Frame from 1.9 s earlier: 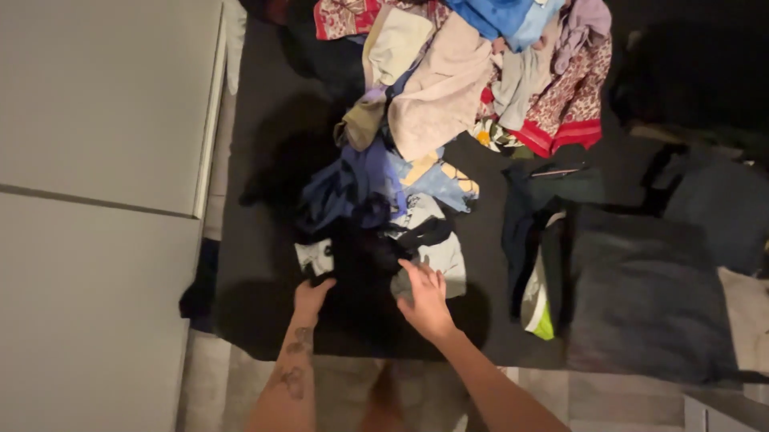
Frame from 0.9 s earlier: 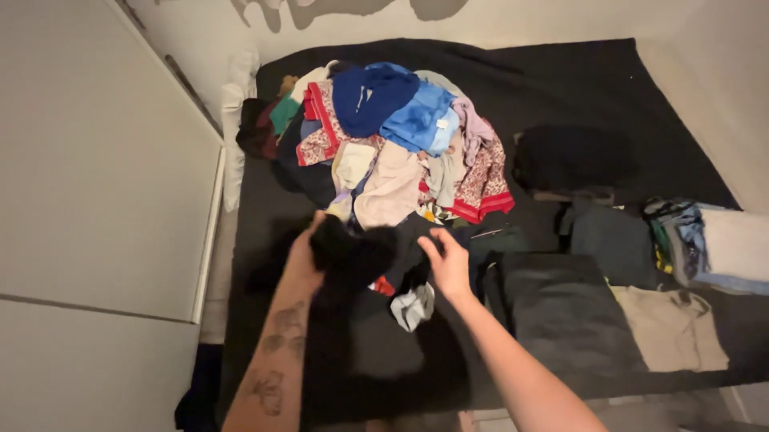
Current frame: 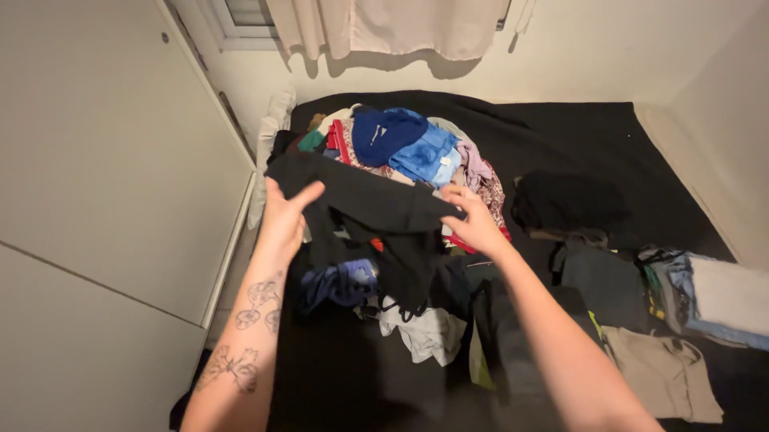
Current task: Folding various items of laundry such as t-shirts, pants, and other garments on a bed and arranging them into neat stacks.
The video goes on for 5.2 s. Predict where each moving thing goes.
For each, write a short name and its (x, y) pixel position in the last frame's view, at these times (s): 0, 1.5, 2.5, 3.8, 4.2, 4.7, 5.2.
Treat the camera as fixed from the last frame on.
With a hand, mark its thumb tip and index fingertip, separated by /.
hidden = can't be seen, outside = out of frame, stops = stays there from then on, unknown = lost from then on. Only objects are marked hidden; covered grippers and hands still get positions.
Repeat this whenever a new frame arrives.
black graphic t-shirt: (373, 222) (383, 246) (369, 187) (373, 322) (377, 321) (385, 323) (397, 322)
left hand: (326, 183)/(285, 166) (275, 179)/(280, 155) (245, 126)/(252, 110) (365, 363)/(365, 360) (433, 303)/(444, 298) (440, 290)/(442, 292) (438, 252)/(438, 252)
right hand: (443, 220)/(440, 203) (444, 215)/(442, 205) (496, 114)/(499, 107) (450, 388)/(453, 371) (447, 403)/(458, 399) (464, 417)/(477, 427) outside/(450, 429)

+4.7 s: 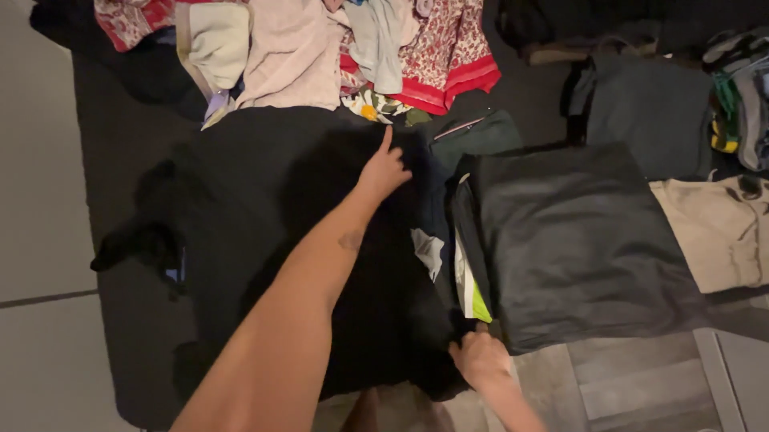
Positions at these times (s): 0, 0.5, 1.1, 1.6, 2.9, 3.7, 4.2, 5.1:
black graphic t-shirt: (324, 246) (334, 252) (294, 253) (285, 260) (308, 263) (338, 226) (330, 241) (315, 235)
left hand: (397, 178)/(400, 181) (379, 124)/(379, 124) (271, 164)/(295, 138) (253, 202)/(237, 171) (229, 380)/(224, 346) (347, 317)/(339, 325) (262, 139)/(256, 130) (247, 180)/(254, 173)
right hand: (451, 343)/(469, 346) (430, 394)/(433, 377) (285, 375)/(289, 356) (296, 326)/(291, 321) (208, 177)/(219, 157) (340, 106)/(357, 92) (349, 111)/(353, 104) (357, 142)/(368, 119)

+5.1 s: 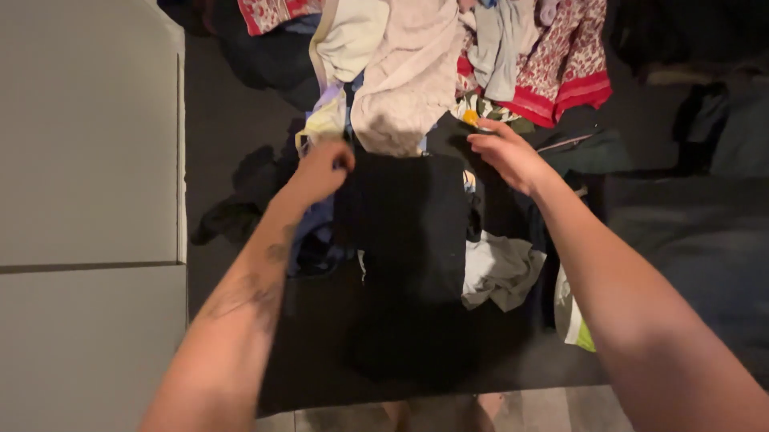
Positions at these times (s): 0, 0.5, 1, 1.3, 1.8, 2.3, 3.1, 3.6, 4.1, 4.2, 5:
black graphic t-shirt: (406, 234) (410, 224) (407, 299) (409, 293) (481, 237) outside outside outside outside outside outside
left hand: (346, 171)/(355, 164) (360, 179)/(356, 153) (383, 291)/(387, 272) (377, 276)/(370, 253) (433, 238)/(426, 196) outside outside outside outside outside (514, 334)/(513, 323)
right hand: (470, 144)/(478, 121) (453, 153)/(461, 137) (430, 294)/(433, 278) (447, 266)/(447, 244) (571, 234)/(577, 199) outside outside outside outside outside (557, 319)/(538, 299)

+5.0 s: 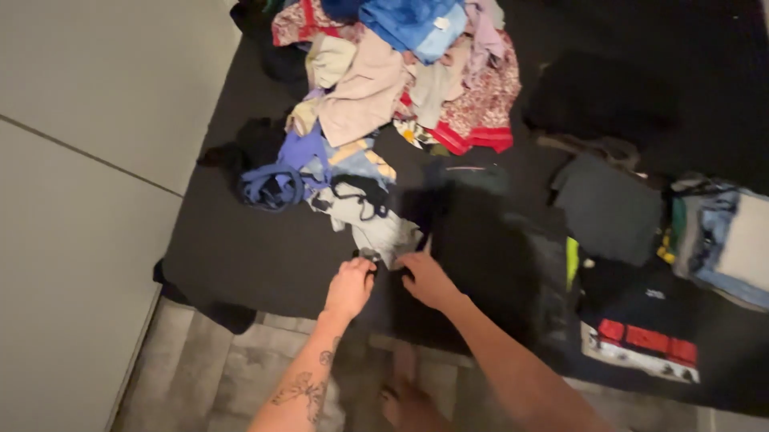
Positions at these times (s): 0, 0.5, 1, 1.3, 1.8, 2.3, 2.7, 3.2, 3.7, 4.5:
light grey printed t-shirt: (375, 228) (368, 221) (352, 196) (304, 168) (330, 172) (363, 78) (388, 73) (373, 104) (328, 97) (265, 95)
periwinkle blue strappy top: (288, 170) (288, 170) (275, 179) (252, 153) (253, 146) (307, 28) outside (302, 29) (269, 26) (269, 26)
denim and tan lace-up top: (358, 162) (358, 162) (358, 162) (278, 120) (294, 139) (341, 42) (348, 5) (343, 49) (339, 69) (339, 69)
pale pink garment: (367, 90) (367, 90) (367, 90) (367, 90) (367, 90) (387, 5) (421, 8) (406, 12) stops
left hand: (371, 277)/(374, 272) (338, 228)/(339, 215) (313, 167)/(308, 148) (258, 145)/(252, 128) (284, 201)/(280, 166) (319, 69)/(333, 52) (338, 30)/(353, 18) (316, 82)/(315, 58) (337, 116)/(328, 96) (239, 70)/(236, 31)
right hand: (403, 277)/(398, 263) (376, 250)/(393, 217) (370, 189)/(398, 183) (308, 159)/(319, 154) (365, 167)/(366, 164) (388, 36)/(391, 40) (421, 65)/(427, 58) (392, 115)/(410, 111) (331, 110)/(348, 104) (328, 96)/(346, 108)

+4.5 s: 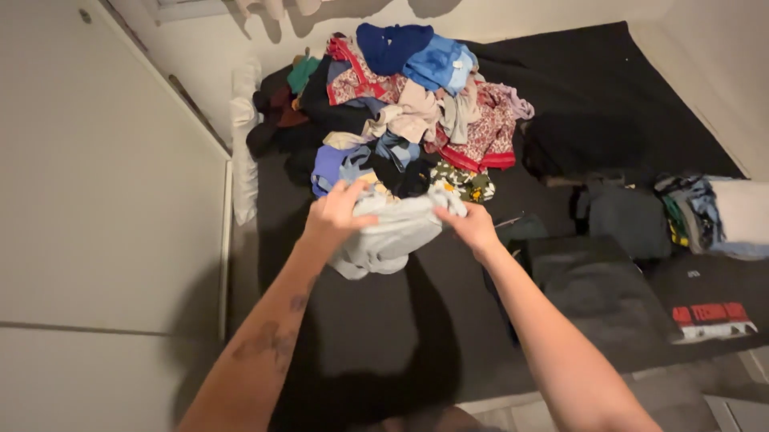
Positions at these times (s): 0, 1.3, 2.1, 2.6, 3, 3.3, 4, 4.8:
light grey printed t-shirt: (390, 230) (407, 223) (390, 238) (397, 151) (410, 228) (404, 266) (400, 315) (402, 308)
left hand: (384, 220)/(367, 188) (268, 182)/(276, 177) (233, 225)/(230, 219) (146, 121)/(175, 105) (200, 287)/(219, 290) (288, 360)/(295, 354) (376, 374)/(379, 371) (457, 239)/(454, 239)
right hand: (434, 212)/(446, 216) (522, 124)/(501, 148) (539, 158)/(537, 152) (599, 32)/(601, 22) (599, 238)/(595, 241) (534, 342)/(527, 339) (508, 402)/(507, 387) (481, 402)/(480, 395)

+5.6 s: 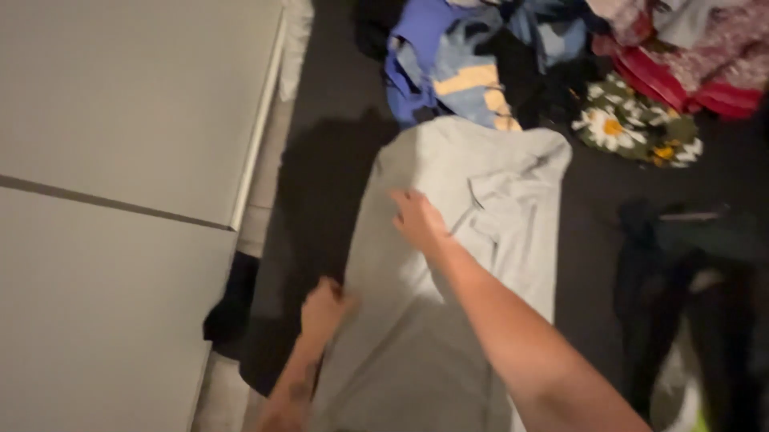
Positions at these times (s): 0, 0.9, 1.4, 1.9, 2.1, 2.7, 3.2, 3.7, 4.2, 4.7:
light grey printed t-shirt: (439, 288) (467, 285) (497, 284) (484, 290) (483, 297) (507, 262) (494, 287) (514, 259) (499, 263) (556, 321)
left hand: (358, 298)/(341, 291) (389, 402)/(387, 393) outside/(483, 402) (439, 413)/(420, 398) outside (467, 331)/(458, 296) (434, 386)/(444, 384) (459, 211)/(449, 196) (488, 255)/(445, 246) (502, 279)/(479, 252)
right hand: (402, 218)/(396, 196) (439, 174)/(436, 165) (568, 218)/(579, 208) (516, 429)/(529, 431) outside (570, 345)/(565, 325) (560, 412)/(530, 395) (584, 252)/(601, 222) (527, 286)/(533, 292) (606, 318)/(612, 303)

